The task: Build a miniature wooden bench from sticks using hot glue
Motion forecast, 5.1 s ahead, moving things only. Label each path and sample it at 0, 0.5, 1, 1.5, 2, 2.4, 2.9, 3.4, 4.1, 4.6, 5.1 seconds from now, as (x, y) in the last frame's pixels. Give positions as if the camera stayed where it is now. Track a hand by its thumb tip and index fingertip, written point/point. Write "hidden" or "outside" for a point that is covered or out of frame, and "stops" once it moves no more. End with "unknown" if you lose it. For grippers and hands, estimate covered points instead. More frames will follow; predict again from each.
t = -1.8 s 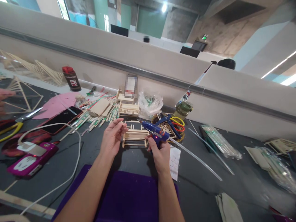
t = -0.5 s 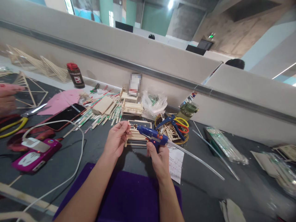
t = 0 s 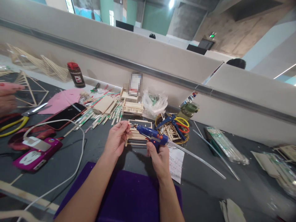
blue hot glue gun: (154, 136) (154, 136) (153, 136) (153, 135) (152, 135) (153, 135) (153, 135) (194, 157) (184, 163) stops
short wooden stick piece: (130, 125) (130, 124) (128, 123) (128, 122) (128, 122) (128, 123) (126, 122) (132, 123) (145, 121) (144, 118) (143, 119)
left hand: (129, 122)/(129, 124) (129, 122)/(128, 126) (128, 121)/(128, 126) (127, 120)/(126, 128) (127, 120)/(125, 130) (127, 120)/(124, 132) (125, 120)/(126, 126) (132, 124)/(130, 121) (146, 122)/(146, 119) (143, 121)/(144, 120) (145, 121)/(144, 120)
right hand: (148, 142)/(148, 144) (149, 142)/(148, 144) (148, 143)/(147, 144) (148, 143)/(147, 145) (148, 143)/(147, 147) (148, 142)/(146, 148) (148, 143)/(146, 143) (187, 162)/(186, 162) (183, 149)/(182, 144) (150, 117)/(148, 117) (143, 120)/(142, 120)

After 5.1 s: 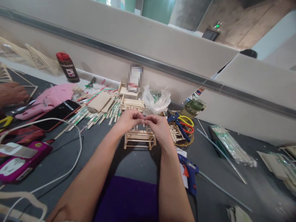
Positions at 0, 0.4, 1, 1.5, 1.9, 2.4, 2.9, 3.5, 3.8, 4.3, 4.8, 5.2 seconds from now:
miniature wooden bench frame: (140, 136) (140, 136) (140, 135) (139, 139) (137, 142) (136, 136) (137, 136) (136, 136) (136, 136) (138, 134) (136, 129) (135, 126)
left hand: (146, 122)/(144, 121) (146, 122)/(144, 120) (142, 118)/(143, 116) (140, 122)/(140, 121) (144, 126)/(145, 126) (146, 123)/(148, 121) (146, 121)/(149, 120) (146, 122)/(148, 122) (147, 121)/(149, 123) (146, 120)/(147, 121) (140, 109)/(140, 116) (140, 113)/(138, 115)
right hand: (144, 121)/(142, 121) (145, 121)/(142, 120) (150, 120)/(150, 120) (153, 119)/(154, 119) (152, 128)/(150, 128) (151, 128)/(149, 126) (150, 125)/(148, 125) (148, 125)/(146, 125) (147, 125)/(146, 125) (152, 124)/(150, 124) (150, 118)/(148, 116) (149, 118)/(147, 115)

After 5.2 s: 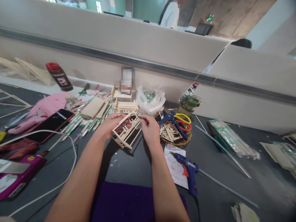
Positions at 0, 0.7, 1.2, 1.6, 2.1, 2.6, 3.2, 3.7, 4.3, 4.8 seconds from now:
left hand: (131, 116)/(131, 119) (133, 123)/(130, 121) stops

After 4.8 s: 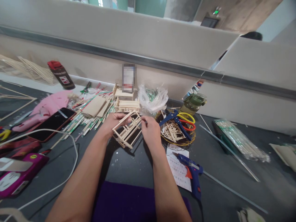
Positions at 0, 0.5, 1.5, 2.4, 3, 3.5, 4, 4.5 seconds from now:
right hand: (144, 121)/(139, 120) (144, 121)/(139, 119) (143, 121)/(139, 119) (144, 121)/(139, 119) (142, 123)/(131, 117) (140, 124)/(129, 118) (140, 124)/(129, 117) (144, 120)/(138, 114)

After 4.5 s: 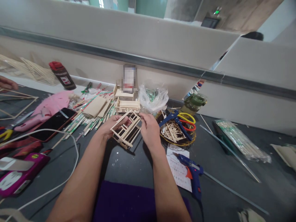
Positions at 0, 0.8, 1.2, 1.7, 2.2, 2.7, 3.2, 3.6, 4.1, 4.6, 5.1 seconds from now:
right hand: (144, 120)/(138, 115) (142, 121)/(136, 117) (141, 122)/(135, 117) (141, 122)/(135, 117) (141, 122)/(135, 118) (140, 125)/(130, 121) (139, 125)/(130, 122) (142, 124)/(133, 118) (143, 122)/(134, 118) (142, 122)/(134, 118) (141, 124)/(132, 120)

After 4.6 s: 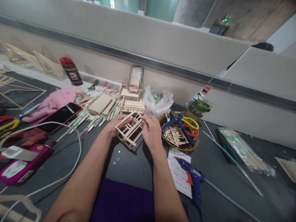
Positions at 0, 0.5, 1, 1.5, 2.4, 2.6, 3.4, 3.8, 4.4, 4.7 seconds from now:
right hand: (147, 123)/(139, 118) (145, 125)/(137, 120) (145, 125)/(137, 120) (146, 125)/(137, 120) (144, 126)/(135, 122) (144, 125)/(135, 121) (144, 126)/(135, 122) (144, 126)/(135, 121) (149, 123)/(141, 118) (149, 123)/(141, 118)

